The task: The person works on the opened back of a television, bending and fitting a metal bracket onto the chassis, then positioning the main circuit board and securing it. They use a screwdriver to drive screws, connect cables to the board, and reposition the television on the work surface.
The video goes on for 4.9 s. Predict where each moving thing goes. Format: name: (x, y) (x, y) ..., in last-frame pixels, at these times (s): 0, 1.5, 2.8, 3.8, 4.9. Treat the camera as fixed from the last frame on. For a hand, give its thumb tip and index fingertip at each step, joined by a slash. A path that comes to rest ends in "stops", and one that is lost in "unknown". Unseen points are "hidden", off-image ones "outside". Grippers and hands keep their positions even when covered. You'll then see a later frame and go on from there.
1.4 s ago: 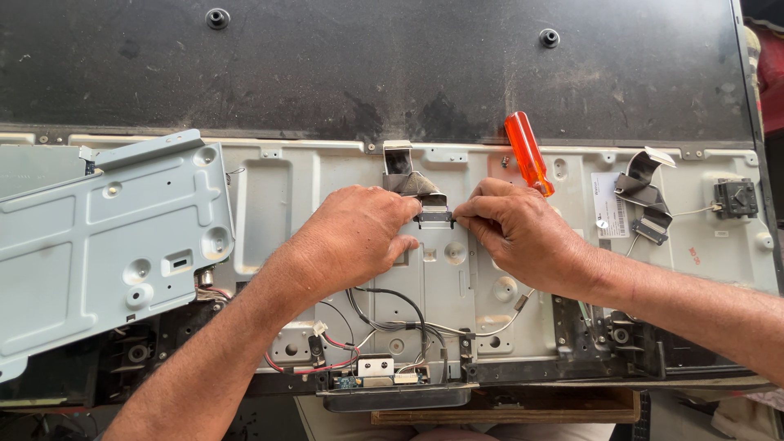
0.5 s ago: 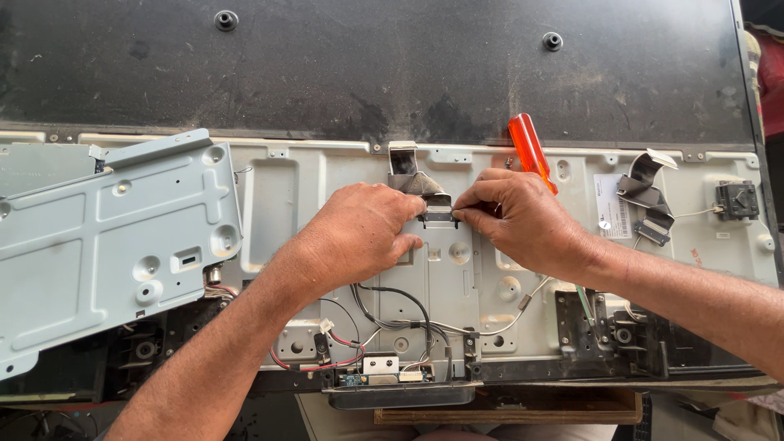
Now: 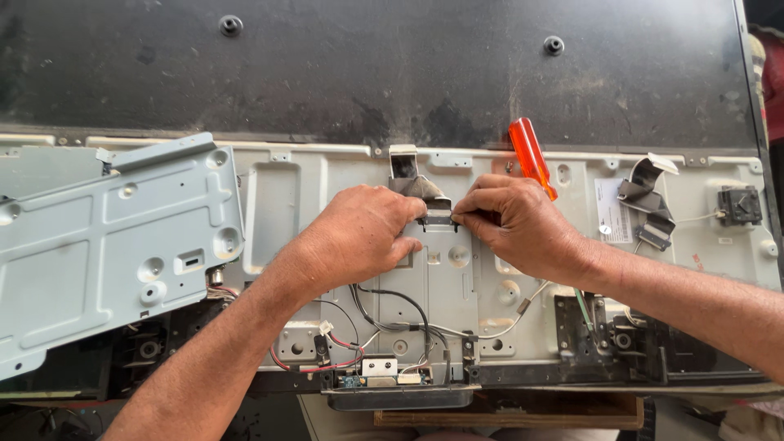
green circuit board on metal bracket: (118, 245) (111, 191) (386, 248) (434, 193) (406, 182)
black ribbon cable with white end: (416, 186) hidden (410, 300) hidden hidden
left hand: (421, 249)/(407, 229) outside (662, 74)/(625, 23) (422, 334)/(394, 322) (373, 286)/(343, 254)
right hand: (462, 220)/(456, 217) (362, 175)/(377, 152) (500, 130)/(498, 102) (614, 179)/(603, 134) (524, 176)/(532, 185)

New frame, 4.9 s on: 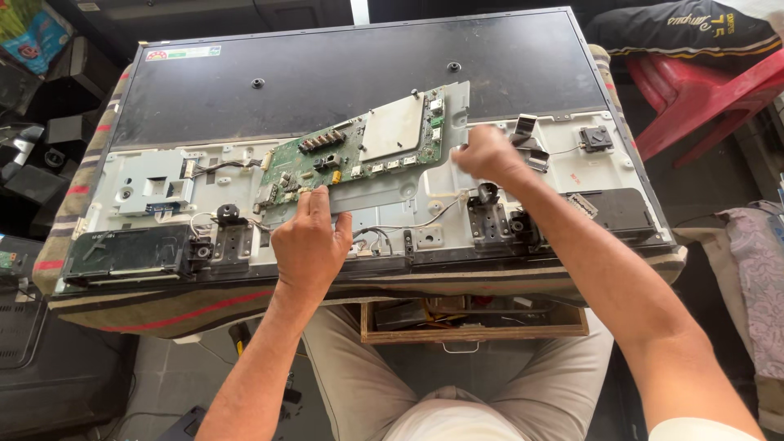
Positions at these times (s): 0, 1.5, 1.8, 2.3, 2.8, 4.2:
green circuit board on metal bracket: (365, 153) (364, 153) (365, 154) (369, 158) (370, 168) (393, 132)
orange-handled screwdriver: hidden (391, 105) (425, 94) (488, 98) (454, 107) (473, 47)
left hand: (345, 213)/(322, 187) (348, 215)/(322, 191) (351, 216)/(325, 191) (359, 218)/(334, 194) (366, 217)/(347, 195) (351, 246)/(320, 241)
right hand: (461, 156)/(470, 164) (445, 151)/(441, 148) (481, 144)/(471, 133) (493, 128)/(497, 131) (464, 112)/(465, 129) (466, 53)/(479, 67)

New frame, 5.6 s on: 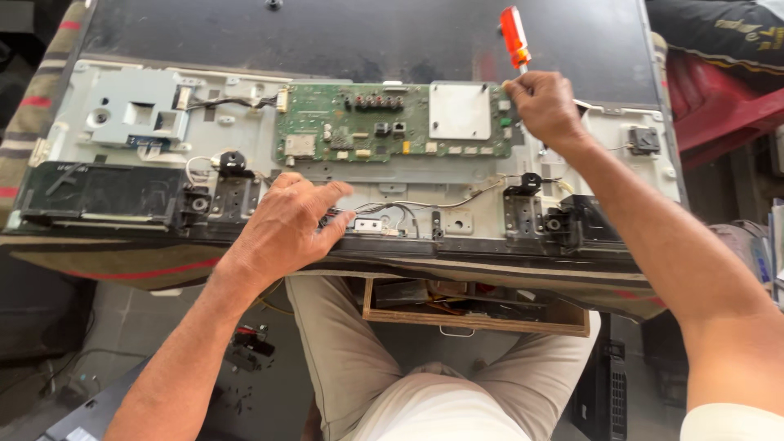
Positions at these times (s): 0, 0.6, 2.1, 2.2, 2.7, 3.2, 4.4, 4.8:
green circuit board on metal bracket: (396, 127) (389, 134) (409, 142) (409, 143) (404, 146) (396, 149) (395, 165) (393, 165)
orange-handled screwdriver: (522, 61) (509, 73) (526, 88) (526, 89) (522, 90) (519, 93) (524, 96) (526, 94)
left hand: (349, 216)/(343, 196) (338, 205)/(313, 162) (316, 143)/(271, 109) (315, 141)/(271, 107) (303, 138)/(264, 102) (300, 144)/(270, 108) (388, 97)/(385, 81) (383, 100)/(391, 87)
right hand: (508, 84)/(512, 94) (498, 101)/(502, 106) (495, 134)/(526, 116) (495, 135)/(526, 115) (489, 136)/(516, 112) (487, 137)/(513, 114) (488, 149)/(513, 128) (489, 148)/(515, 128)

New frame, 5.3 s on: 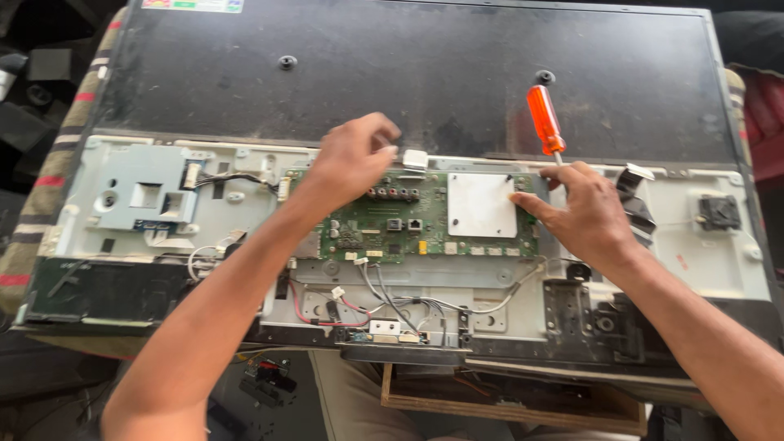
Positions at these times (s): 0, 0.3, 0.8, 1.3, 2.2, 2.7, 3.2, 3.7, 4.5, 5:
green circuit board on metal bracket: (414, 222) (408, 221) (399, 214) (402, 218) (408, 218) (425, 214) (430, 213) stops
orange-handled screwdriver: (556, 149) (569, 150) (552, 151) (552, 149) (560, 145) (563, 143) (566, 140) (567, 141) (569, 143) (573, 144)
left hand: (390, 148)/(390, 132) (304, 227)/(283, 190) (292, 282)/(268, 216) (287, 277)/(272, 222) (284, 274)/(269, 223) (294, 269)/(279, 225) (302, 267)/(284, 223) (309, 267)/(288, 224) (312, 284)/(281, 220) (319, 285)/(285, 221)
right hand: (514, 200)/(544, 173) (542, 188)/(553, 174) (542, 186)/(541, 169) (540, 186)/(536, 177) (546, 178)/(546, 168) (547, 177)/(548, 173) (553, 172)/(554, 167) (557, 178)/(557, 164) stops

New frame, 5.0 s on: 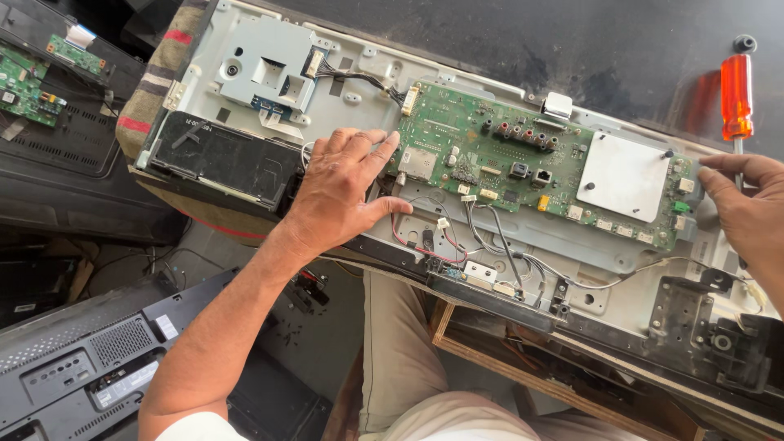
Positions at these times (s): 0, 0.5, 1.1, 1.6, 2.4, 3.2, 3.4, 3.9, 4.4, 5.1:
orange-handled screwdriver: (739, 136) (734, 137) (728, 142) (734, 136) (728, 142) (724, 159) (732, 156) (738, 147) (724, 140) outside
left hand: (410, 213)/(394, 137) (412, 213)/(392, 132) (410, 217)/(396, 134) (413, 205)/(407, 130) (416, 214)/(404, 138) (416, 216)/(404, 137) (407, 217)/(404, 138) (417, 211)/(408, 131) (398, 212)/(393, 137) (389, 211)/(384, 135)
right hand: (700, 170)/(698, 169) (702, 177)/(705, 176) (698, 180)/(702, 180) (699, 175)/(703, 173) (691, 185)/(689, 169) (683, 199)/(696, 177) (688, 203)/(697, 184) (695, 186)/(705, 168) (681, 181)/(686, 165) outside

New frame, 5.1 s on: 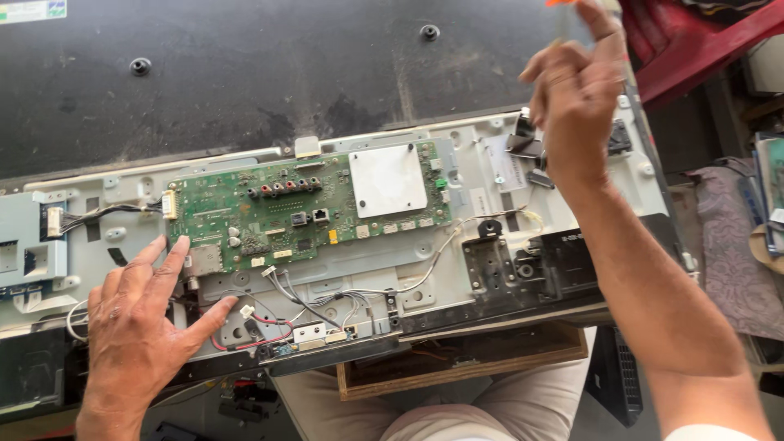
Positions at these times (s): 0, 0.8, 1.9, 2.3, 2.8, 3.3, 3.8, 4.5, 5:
orange-handled screwdriver: (565, 12) (578, 86) (582, 105) (607, 155) (603, 159) (563, 151) (516, 98) (489, 112) (505, 99)
small screw: hidden hidden (440, 233) (423, 223) (425, 222) (444, 235) (454, 180) stops
left hand: (230, 308)/(181, 244) (228, 324)/(215, 289) (426, 241)/(438, 236) (403, 228)/(416, 231) (407, 222)/(418, 228) (415, 226)/(432, 225) (430, 268)/(428, 236) (435, 275)/(437, 250) (434, 276)/(436, 250)
right hand: (553, 53)/(565, 19) (539, 107)/(542, 108) (524, 147)/(519, 145) (530, 184)/(526, 171) (524, 189)/(519, 174) (505, 176)/(498, 168) (485, 122)/(484, 125) (456, 135)/(471, 129) (467, 132)/(466, 129)

